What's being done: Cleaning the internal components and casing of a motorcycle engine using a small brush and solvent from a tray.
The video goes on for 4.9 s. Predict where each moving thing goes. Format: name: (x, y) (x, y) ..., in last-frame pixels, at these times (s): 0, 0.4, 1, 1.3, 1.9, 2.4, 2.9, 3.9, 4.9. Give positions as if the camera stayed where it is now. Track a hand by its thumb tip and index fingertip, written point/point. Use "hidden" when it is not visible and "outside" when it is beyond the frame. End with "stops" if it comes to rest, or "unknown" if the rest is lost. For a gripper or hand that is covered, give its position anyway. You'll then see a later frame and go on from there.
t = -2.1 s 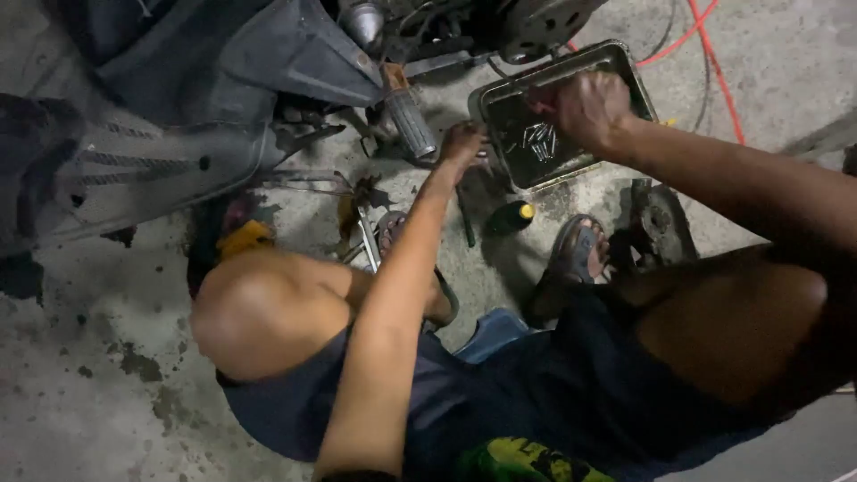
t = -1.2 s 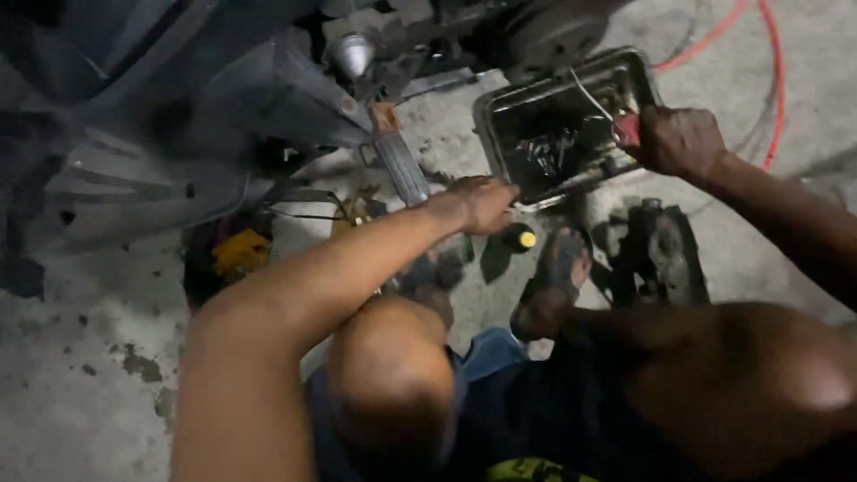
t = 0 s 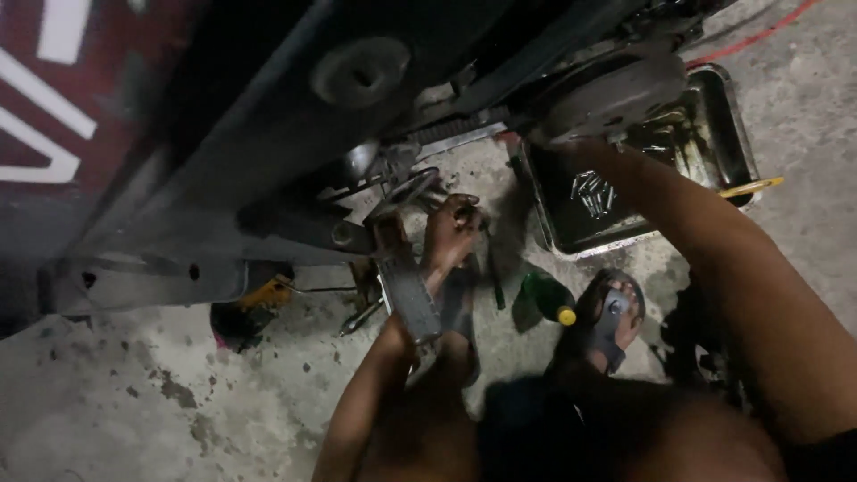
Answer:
yellow-handled brush: (739, 190) (739, 190) (739, 190) (739, 190) (739, 190) (733, 208) (689, 198) (590, 174) (632, 191)
red air blow gun: (508, 139) (465, 163) hidden hidden hidden hidden hidden hidden hidden
red air hose: (757, 37) (756, 45) (685, 100) stops
left hand: (476, 211)/(475, 203) (467, 226)/(462, 223) (473, 155)/(478, 135) (477, 156)/(481, 147) (522, 120)/(526, 120) (494, 188)/(538, 188) (533, 196)/(548, 199) (582, 199)/(573, 191) (469, 163)/(469, 141)
right hand: (524, 143)/(515, 121) (460, 159)/(465, 136) (638, 226)/(638, 253) (643, 231)/(642, 243) (653, 248)/(665, 255) (723, 212)/(744, 212) (719, 225)/(717, 223) (601, 180)/(609, 179) (617, 181)/(627, 185)

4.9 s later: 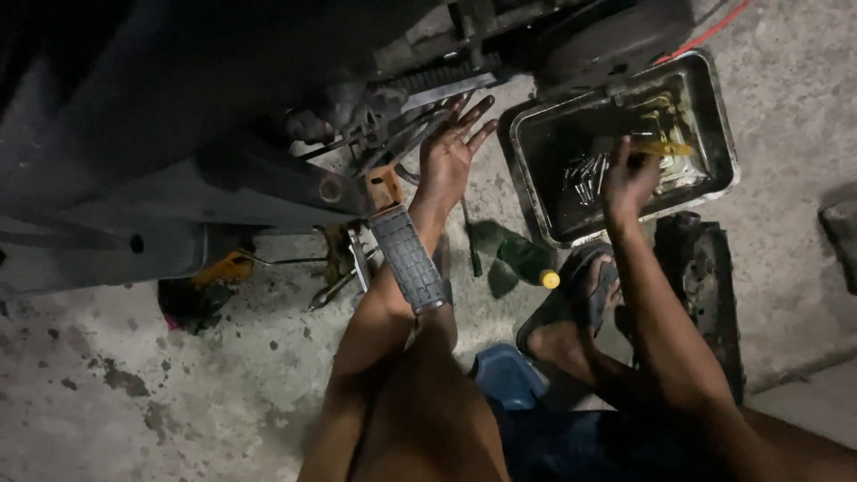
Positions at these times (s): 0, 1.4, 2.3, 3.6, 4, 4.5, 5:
yellow-handled brush: (649, 147) (486, 110) (512, 129) (520, 131) (517, 135) (500, 129) (511, 129)
left hand: (467, 122)/(467, 96) (416, 113)/(424, 102) (457, 127)/(450, 98) (448, 123)/(450, 100) (460, 124)/(457, 117) (445, 114)/(455, 100) (419, 125)/(419, 110)
right hand: (609, 143)/(619, 146) (485, 113)/(475, 118) (496, 107)/(483, 111) (506, 108)/(499, 116) (508, 109)/(498, 114) (492, 107)/(475, 118) (490, 108)/(478, 113)

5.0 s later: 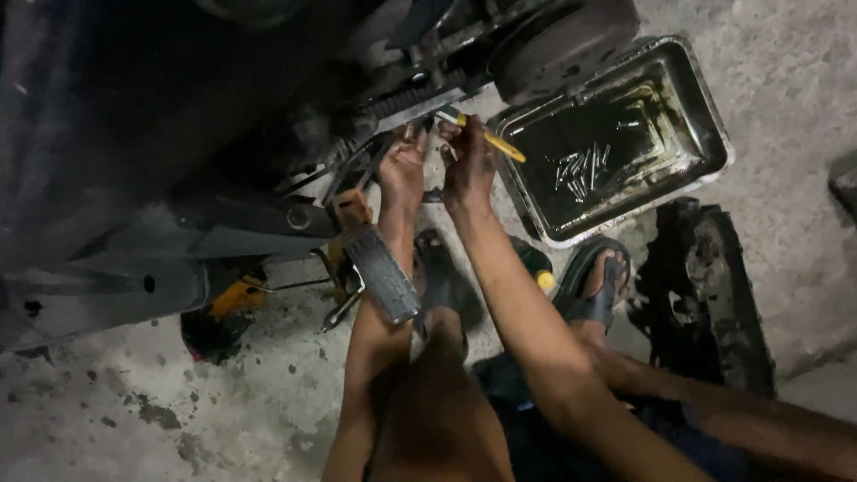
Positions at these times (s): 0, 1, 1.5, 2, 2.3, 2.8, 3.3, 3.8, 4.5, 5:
yellow-handled brush: (482, 133) (567, 122) (543, 114) hidden hidden hidden (673, 134) (714, 157) (596, 161) (581, 106)
metal solvent tray: (612, 143) (612, 143) (612, 143) (612, 143) (612, 143) (612, 143) (612, 143) (606, 145) (546, 127) (545, 127)
left hand: (409, 140)/(407, 125) (467, 125)/(459, 107) (475, 133)/(465, 109) (470, 131)/(451, 95) (458, 128)/(459, 108) (453, 129)/(449, 108) (469, 133)/(470, 122) (467, 125)/(469, 110) (454, 128)/(450, 120) (471, 131)/(475, 115)
right hand: (468, 115)/(458, 122) (541, 95)/(531, 109) (506, 102)/(507, 98) (527, 117)/(528, 109) (508, 119)/(510, 111) (516, 91)/(512, 88) (659, 118)/(656, 126) (708, 140)/(695, 147) (584, 162)/(587, 166) (545, 97)/(540, 101)

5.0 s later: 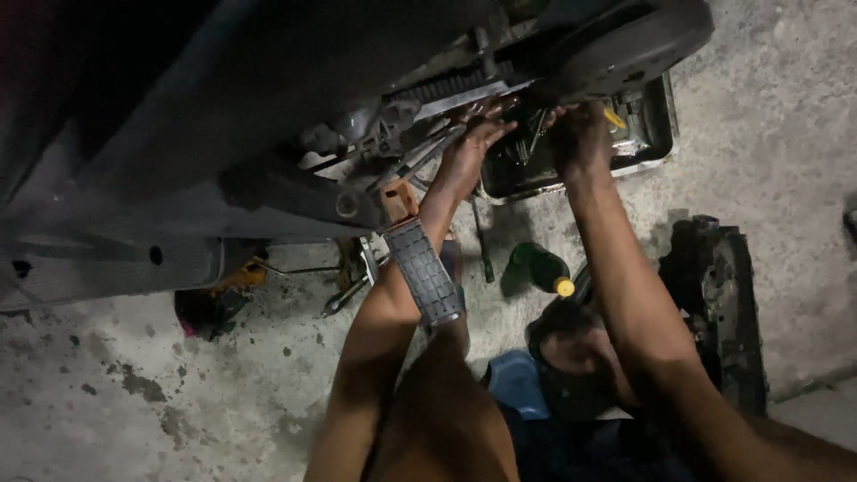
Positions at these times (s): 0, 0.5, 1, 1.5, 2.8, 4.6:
yellow-handled brush: (609, 115) (602, 105) (566, 109) (531, 113) (510, 116) hidden
left hand: (496, 129)/(501, 113) (503, 129)/(490, 98) (491, 121)/(488, 106) (473, 109)/(482, 105) (414, 122)/(417, 117) (460, 58)/(486, 45)
right hand: (573, 102)/(568, 105) (561, 92)/(562, 90) (550, 83)/(540, 88) (528, 105)/(511, 112) (494, 104)/(487, 108) (551, 101)/(550, 94)

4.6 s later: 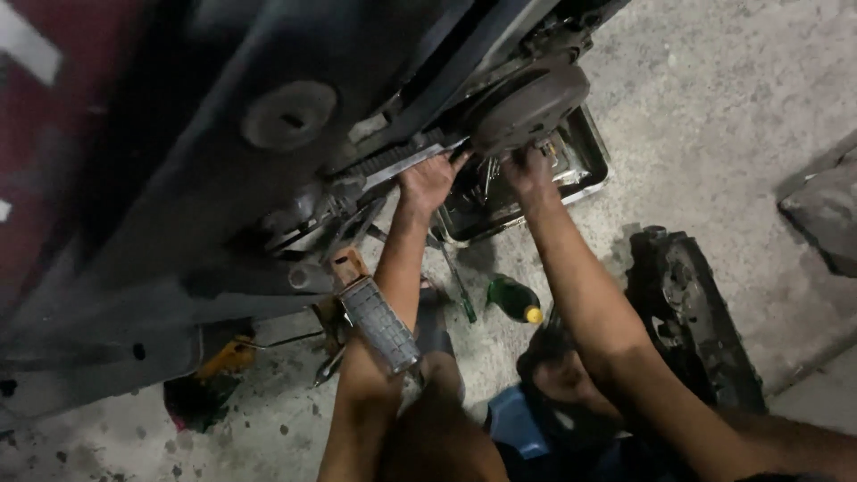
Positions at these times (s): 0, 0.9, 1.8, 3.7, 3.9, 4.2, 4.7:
yellow-handled brush: hidden hidden hidden hidden (540, 150) (543, 161) (541, 170)
left hand: (406, 132)/(426, 119) (400, 135)/(425, 121) (398, 159)/(411, 156) (409, 180)/(428, 167) (430, 181)/(444, 160) (434, 171)/(450, 156) (445, 165)/(445, 150)
right hand: (493, 155)/(492, 148) (515, 135)/(508, 127) (508, 129)/(506, 126) (502, 131)/(496, 133) (502, 136)/(496, 140) (508, 149)/(506, 154) (505, 160)/(515, 157)

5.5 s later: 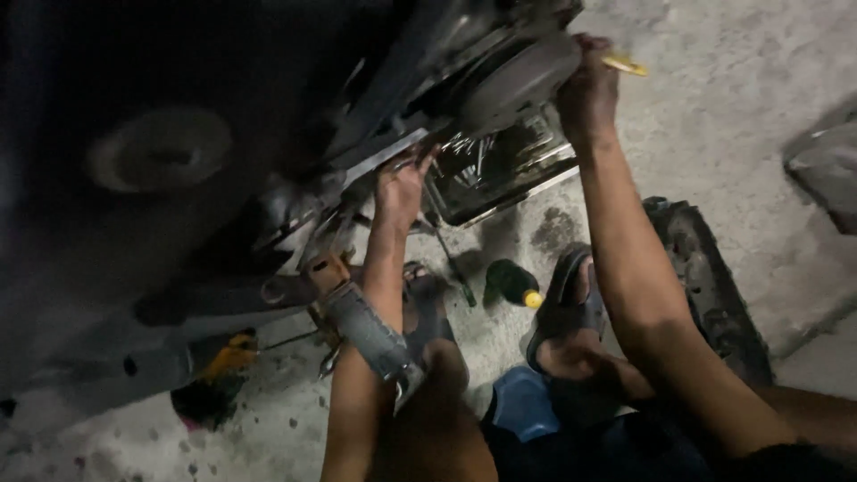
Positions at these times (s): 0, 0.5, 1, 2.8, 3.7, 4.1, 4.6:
yellow-handled brush: (613, 62) (640, 60) (562, 88) hidden (531, 128) (553, 143) (547, 159)
left hand: (410, 154)/(414, 151) (415, 156)/(422, 143) (423, 153)/(427, 146) (391, 166)/(383, 173) (439, 181)/(440, 164) (460, 216)/(463, 196) (425, 178)/(410, 149)
right hand: (585, 55)/(579, 42) (588, 49)/(583, 54) (549, 93)/(542, 89) (463, 134)/(466, 148) (512, 121)/(517, 134) (544, 139)/(551, 135) (538, 309)/(547, 249)

